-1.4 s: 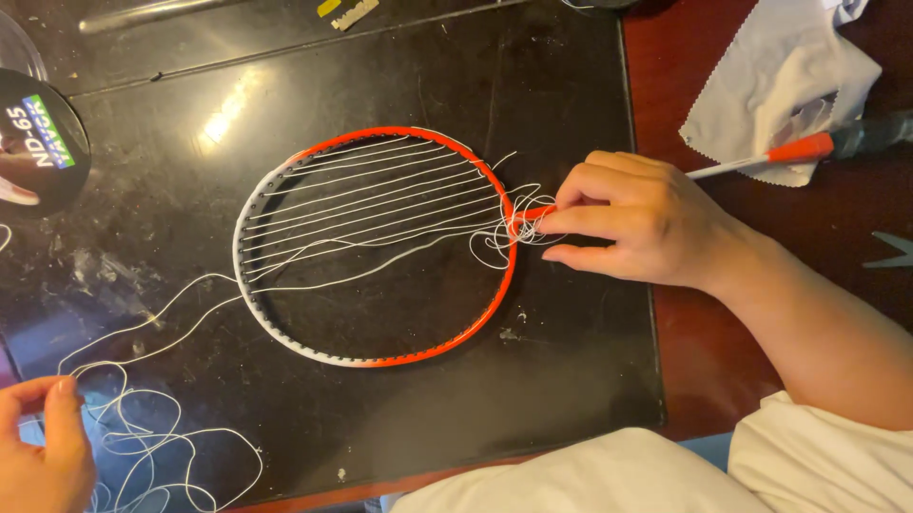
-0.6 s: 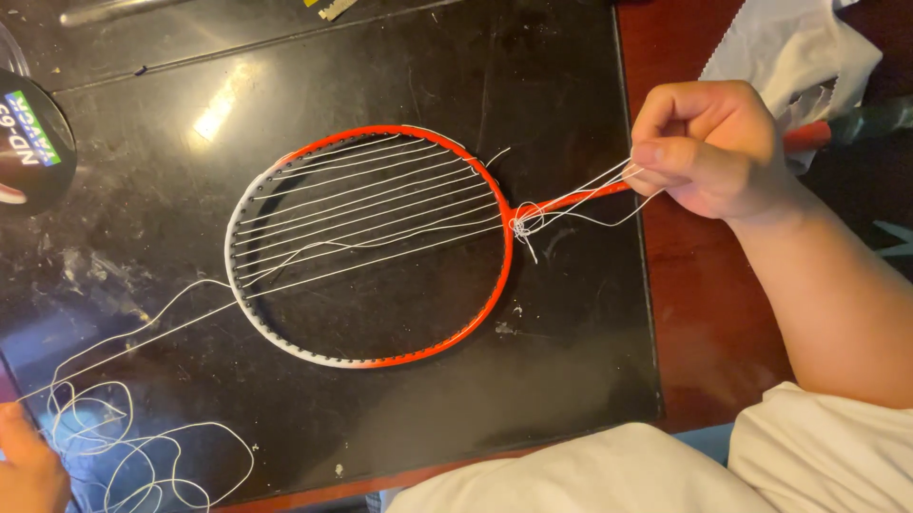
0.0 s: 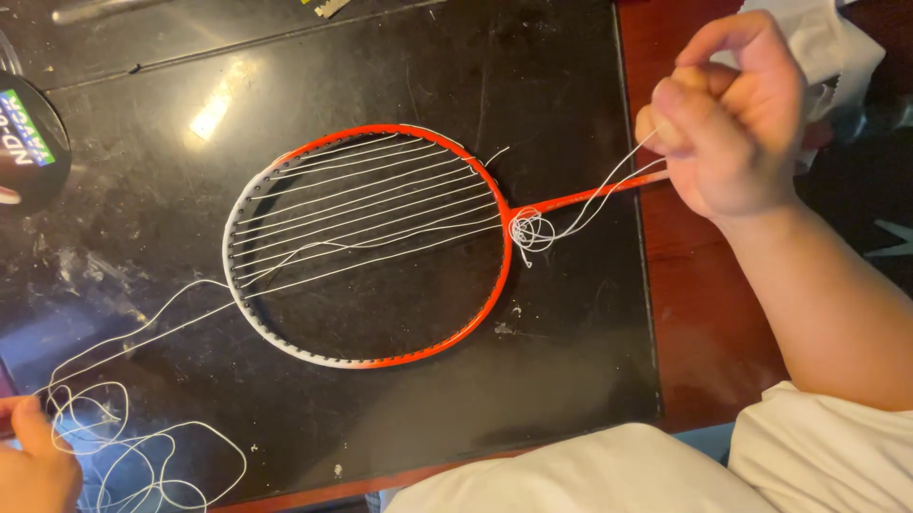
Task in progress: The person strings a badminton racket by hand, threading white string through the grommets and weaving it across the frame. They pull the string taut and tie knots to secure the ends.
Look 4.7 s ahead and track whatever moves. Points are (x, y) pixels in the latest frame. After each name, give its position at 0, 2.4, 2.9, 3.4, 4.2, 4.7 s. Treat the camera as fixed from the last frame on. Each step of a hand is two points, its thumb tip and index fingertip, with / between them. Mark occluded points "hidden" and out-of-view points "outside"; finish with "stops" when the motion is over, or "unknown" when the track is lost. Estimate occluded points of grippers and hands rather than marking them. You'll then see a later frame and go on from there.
white racket string: (531, 229) (513, 226) (528, 219) (578, 165) (536, 189) (569, 168)
right hand: (669, 92)/(695, 68) (674, 160)/(687, 152) (657, 157)/(620, 148) (615, 164)/(596, 139) (693, 90)/(684, 98) (627, 186)/(633, 180)

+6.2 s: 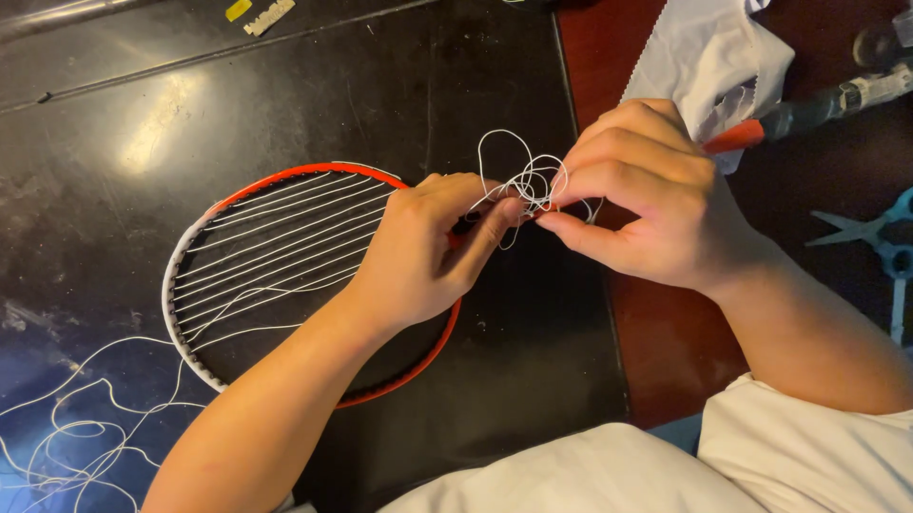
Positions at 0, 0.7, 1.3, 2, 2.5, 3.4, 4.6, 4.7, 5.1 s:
white racket string: (532, 185) (523, 169) (524, 170) (526, 162) (528, 170) (511, 176) (519, 192) stops
left hand: (512, 218)/(516, 210) (503, 195)/(498, 189) (497, 196)/(502, 174) (506, 195)/(501, 189) (511, 212)/(506, 193) (498, 205)/(497, 199) (512, 229)/(504, 223) (510, 229)/(503, 227) (519, 238)/(519, 227)
right hand: (542, 210)/(567, 193) (594, 168)/(606, 159) (607, 151)/(605, 142) (528, 205)/(534, 188) (553, 212)/(566, 209) (609, 212)/(590, 190) (554, 208)/(566, 198) (558, 210)/(573, 203) (543, 228)/(550, 211)

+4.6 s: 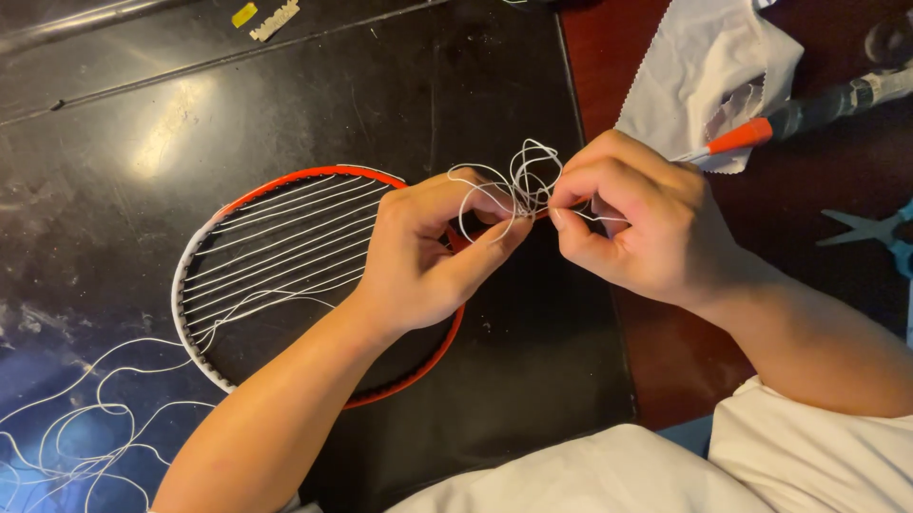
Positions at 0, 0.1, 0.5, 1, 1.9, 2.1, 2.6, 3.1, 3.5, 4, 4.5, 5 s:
white racket string: (522, 194) (524, 194) (527, 199) (539, 213) (533, 215) (536, 215) (529, 229) (527, 215) (523, 218) (532, 211) (536, 204) (527, 216)
left hand: (515, 230)/(507, 225) (513, 230)/(506, 228) (523, 239)/(522, 228) (509, 239)/(504, 220) (538, 260)/(528, 233) (534, 253)/(527, 227) (529, 255)/(511, 228) (523, 221)/(517, 216) (527, 229)/(512, 223) (521, 226)/(511, 217) (513, 208)/(510, 205) (510, 229)/(499, 227)
right hand: (557, 209)/(569, 199) (561, 211)/(576, 204) (546, 229)/(553, 212) (568, 240)/(579, 225) (555, 254)/(558, 230) (552, 231)/(564, 220) (553, 217)/(564, 218) (541, 228)/(546, 206) (552, 249)/(560, 233) (569, 224)/(567, 220) (574, 202)/(568, 207) (566, 210)/(577, 209)

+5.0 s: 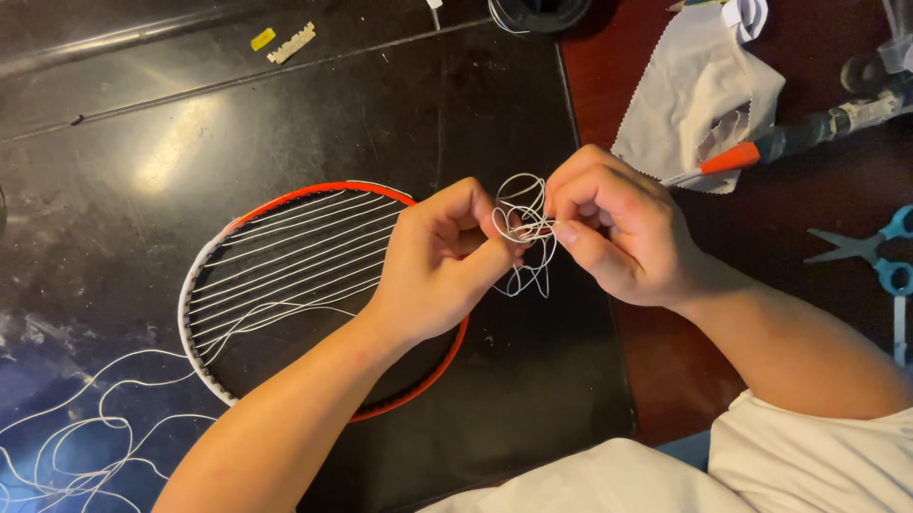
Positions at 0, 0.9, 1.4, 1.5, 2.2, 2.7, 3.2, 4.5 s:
white racket string: (525, 228) (531, 225) (523, 212) (524, 212) (536, 230) (542, 227) (548, 225) (553, 230)
left hand: (509, 240)/(498, 238) (524, 243)/(512, 230) (516, 227)/(504, 217) (517, 226)/(502, 220) (518, 245)/(503, 238) (506, 226)/(521, 224) (517, 239)/(525, 224) (527, 250)/(537, 222)
right hand: (562, 222)/(572, 221) (552, 227)/(558, 215) (553, 242)/(540, 213) (543, 240)/(542, 217) (583, 207)/(585, 213) (584, 206)/(580, 207) (597, 212)/(597, 190) (553, 258)/(565, 244)

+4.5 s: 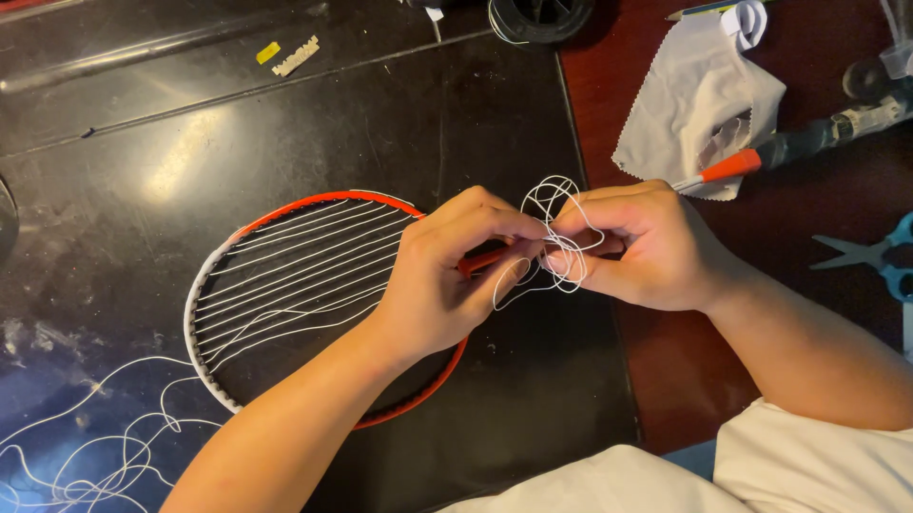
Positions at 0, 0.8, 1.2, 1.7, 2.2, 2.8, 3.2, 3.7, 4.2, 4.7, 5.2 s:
white racket string: (553, 239) (559, 244) (544, 248) (532, 246) (511, 226) (512, 229) (519, 232) (622, 160) (604, 205) (568, 195) (491, 262)
left hand: (528, 259)/(537, 232) (526, 259)/(522, 218) (532, 254)/(528, 239) (515, 262)/(511, 246) (500, 232)/(491, 229) (501, 247)/(485, 239) (505, 236)/(498, 234) (515, 248)/(515, 243) (401, 245)/(386, 209) (189, 418)/(173, 403) outside
right hand: (554, 267)/(566, 252) (567, 256)/(564, 249) (556, 257)/(557, 247) (580, 235)/(580, 224) (593, 223)/(564, 178) (554, 250)/(552, 235) (551, 252)/(544, 239) (673, 146)/(674, 159) (622, 152)/(626, 174) (620, 135)/(614, 155) (561, 194)/(569, 209)

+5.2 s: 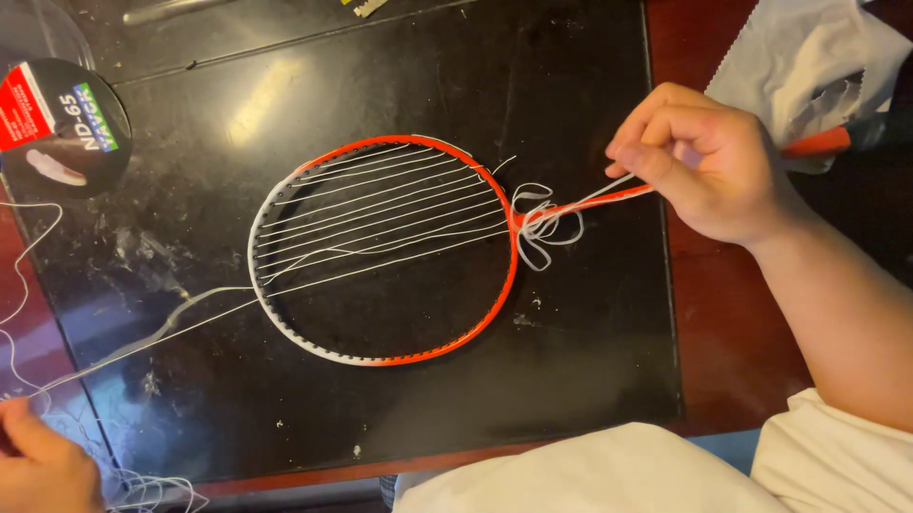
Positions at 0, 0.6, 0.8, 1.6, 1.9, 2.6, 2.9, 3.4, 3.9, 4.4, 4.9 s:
orange and white badminton racket: (514, 222) (515, 229) (513, 232) (510, 242) (509, 236) (499, 237) stops
white racket string: (539, 224) (548, 236) (541, 236) (538, 244) (536, 241) (540, 293) (561, 280) (554, 273) (555, 256) (540, 277) (540, 291)
left hand: (41, 428)/(49, 426) (23, 413)/(55, 406) (6, 406)/(30, 386) (30, 373)/(51, 416) (43, 367)/(62, 411) (239, 332)/(214, 304) (245, 333)/(239, 324) (217, 341)/(215, 344) (141, 381)/(143, 382) (147, 383)/(146, 382) (152, 375)/(152, 378)
right hand: (627, 152)/(634, 170) (607, 240)/(579, 185) (550, 242)/(537, 177) (627, 133)/(652, 121) (646, 108)/(660, 106) (542, 273)/(530, 257) (558, 266)/(553, 255) (562, 261)/(559, 248) (599, 221)/(610, 213) (552, 272)/(545, 250) (541, 274)/(525, 264)

